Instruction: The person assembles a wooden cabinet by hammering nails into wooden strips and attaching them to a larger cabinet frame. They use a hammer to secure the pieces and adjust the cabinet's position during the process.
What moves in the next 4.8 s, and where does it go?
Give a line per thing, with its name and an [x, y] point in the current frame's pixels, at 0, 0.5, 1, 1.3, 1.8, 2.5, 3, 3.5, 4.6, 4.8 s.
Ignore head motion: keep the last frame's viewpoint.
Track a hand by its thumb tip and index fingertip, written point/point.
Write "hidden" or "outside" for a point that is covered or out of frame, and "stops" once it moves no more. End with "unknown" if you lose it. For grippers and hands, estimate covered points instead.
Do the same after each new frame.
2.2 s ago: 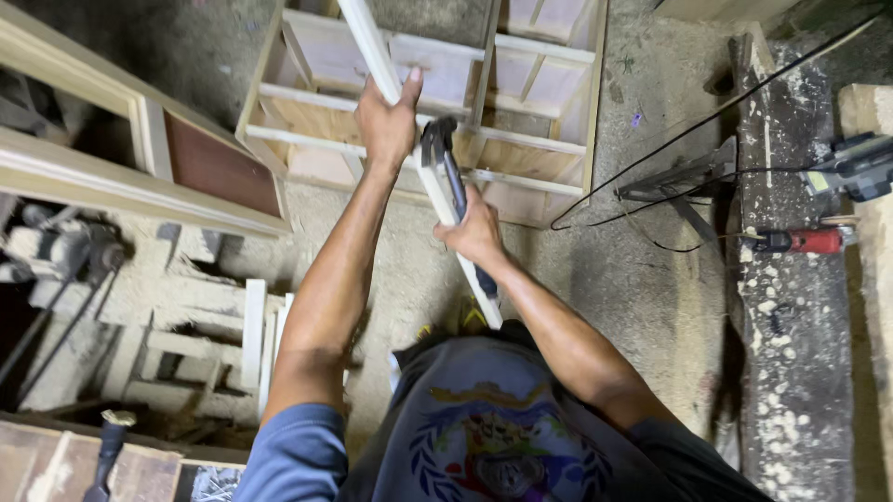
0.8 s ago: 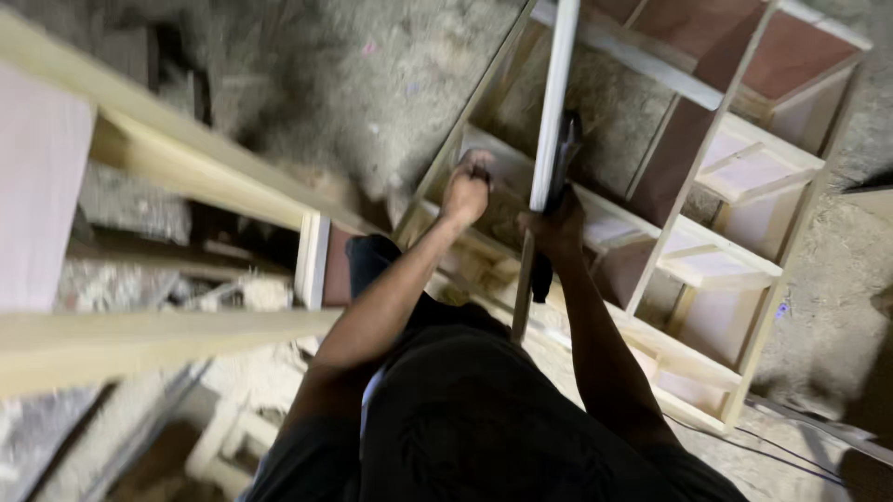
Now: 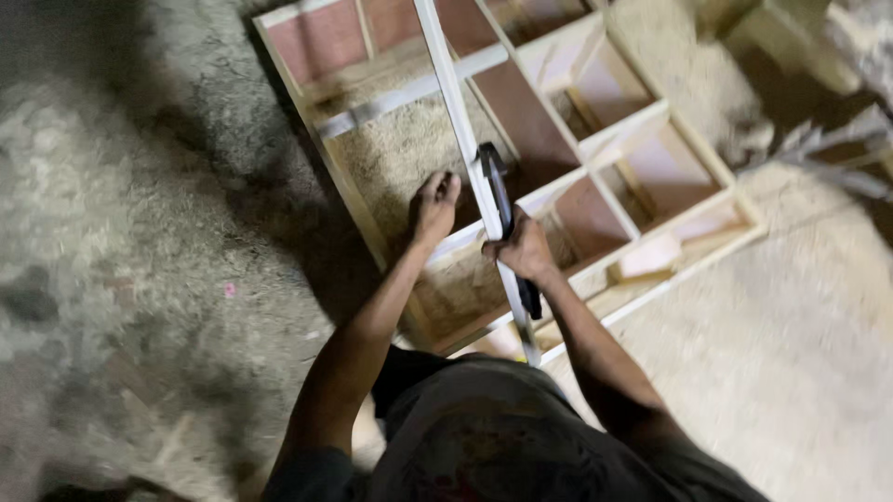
black claw hammer: [507, 216] [378, 221] [312, 143] [303, 90] [287, 30] [276, 14] outside outside outside outside
long pale wooden strip with crosspiece: [465, 132] [355, 123] [298, 87] [296, 46] outside outside outside outside outside outside
left hand: [455, 180]/[452, 185] [356, 177]/[352, 178] [301, 135]/[306, 145] [292, 96]/[294, 90] [282, 22]/[286, 21] [296, 6]/outside outside outside outside outside
right hand: [487, 250]/[501, 225] [354, 237]/[364, 227] [285, 167]/[293, 162] [274, 111]/[279, 109] [258, 27]/[274, 38] [257, 3]/[273, 13] outside outside outside outside

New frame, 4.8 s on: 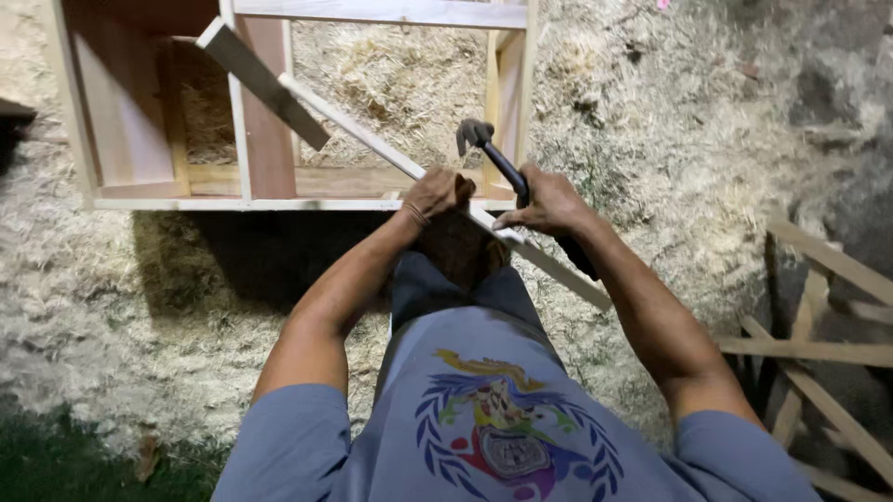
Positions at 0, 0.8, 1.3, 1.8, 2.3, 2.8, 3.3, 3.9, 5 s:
black claw hammer: [519, 184] [523, 175] [513, 169] [488, 169] [476, 158] [473, 150] [463, 141] [457, 148] [461, 198]
long pale wooden strip with crosspiece: [446, 191] [439, 170] [432, 168] [411, 170] [410, 169] [419, 170] [420, 162] [405, 164] [385, 204]
left hand: [465, 192]/[463, 191] [456, 176]/[459, 168] [459, 175]/[458, 173] [438, 175]/[437, 176] [432, 172]/[431, 175] [431, 172]/[430, 175] [424, 168]/[424, 167] [419, 158]/[418, 160] [426, 203]/[423, 204]
right hand: [496, 232]/[522, 195] [528, 199]/[536, 172] [520, 185]/[522, 167] [491, 180]/[494, 170] [480, 169]/[483, 162] [477, 168]/[478, 152] [469, 150]/[469, 142] [462, 157]/[462, 148] [462, 212]/[465, 198]

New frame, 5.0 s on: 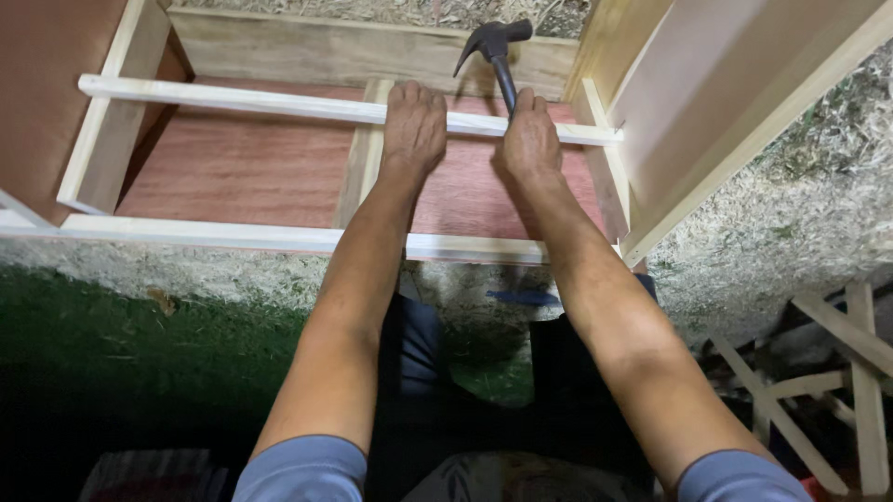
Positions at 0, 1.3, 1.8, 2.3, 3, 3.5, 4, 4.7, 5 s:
black claw hammer: [512, 106] [522, 106] [530, 122] [582, 118] [712, 112] [693, 102] [685, 122] [684, 117] [738, 56]
left hand: [439, 112]/[433, 105] [442, 113]/[443, 103] [481, 149]/[454, 112] [528, 136]/[511, 120] [588, 143]/[573, 136] [595, 145]/[574, 132] [604, 147]/[603, 142] [611, 143]/[606, 143] [612, 148]/[607, 143]
right hand: [509, 139]/[521, 107] [519, 125]/[532, 105] [514, 136]/[534, 125] [562, 105]/[587, 91] [706, 81]/[715, 87] [680, 105]/[689, 103] [669, 138]/[681, 129] [682, 133]/[681, 136] [728, 87]/[727, 73]

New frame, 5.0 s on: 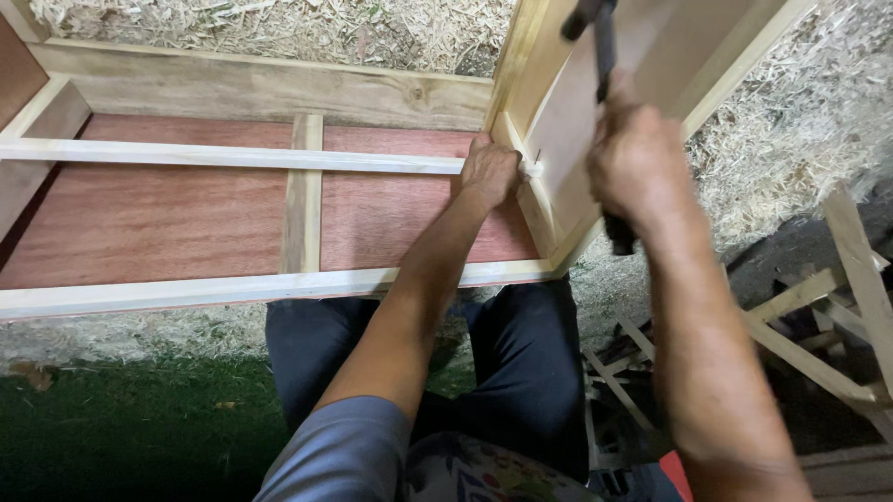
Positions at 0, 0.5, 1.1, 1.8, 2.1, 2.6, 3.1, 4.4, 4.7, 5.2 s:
black claw hammer: [608, 105] [626, 94] [574, 154] [593, 125] [564, 158] [561, 176] [501, 148] [135, 239] [109, 255] [195, 221]
long pale wooden strip with crosspiece: [268, 158] [266, 156] [258, 155] [261, 159] [260, 158] [261, 160] [265, 149] [196, 185] stops
left hand: [521, 171]/[516, 167] [513, 161]/[517, 165] [515, 160]/[516, 163] [517, 166]/[515, 165] [514, 167]/[512, 164] [517, 168]/[514, 165] [414, 145]/[403, 126] [104, 267]/[163, 241] [116, 282]/[144, 268] [64, 321]/[69, 302]
right hand: [605, 129]/[602, 117] [619, 123]/[617, 108] [577, 153]/[574, 148] [600, 136]/[594, 134] [567, 162]/[562, 150] [566, 182]/[564, 157] [484, 172]/[502, 167] [131, 284]/[152, 247] [106, 300]/[112, 248] [183, 210]/[192, 230]

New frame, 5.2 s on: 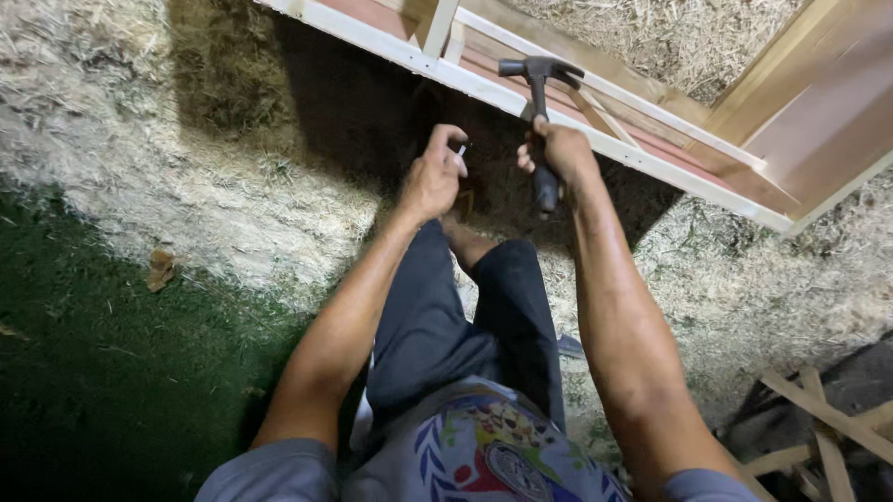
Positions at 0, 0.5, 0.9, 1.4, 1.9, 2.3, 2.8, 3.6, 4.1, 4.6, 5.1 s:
black claw hammer: [540, 128] [530, 98] [517, 108] [526, 97] [525, 93] [546, 38] [512, 50] [511, 42] [500, 37] [496, 37] [549, 59]
left hand: [453, 155]/[463, 143] [467, 82]/[444, 73] [466, 69]/[420, 36] [469, 81]/[428, 52] [462, 80]/[430, 56] [460, 80]/[428, 57] [459, 79]/[426, 53] [461, 72]/[423, 53] [457, 72]/[423, 55] [456, 73]/[420, 54] [451, 77]/[416, 46]
right hand: [540, 117]/[529, 135] [526, 89]/[523, 103] [516, 90]/[509, 104] [523, 87]/[522, 105] [522, 90]/[528, 107] [537, 30]/[531, 47] [507, 30]/[510, 41] [503, 38]/[503, 43] [500, 40]/[499, 38] [494, 42]/[493, 39] [543, 51]/[550, 70]

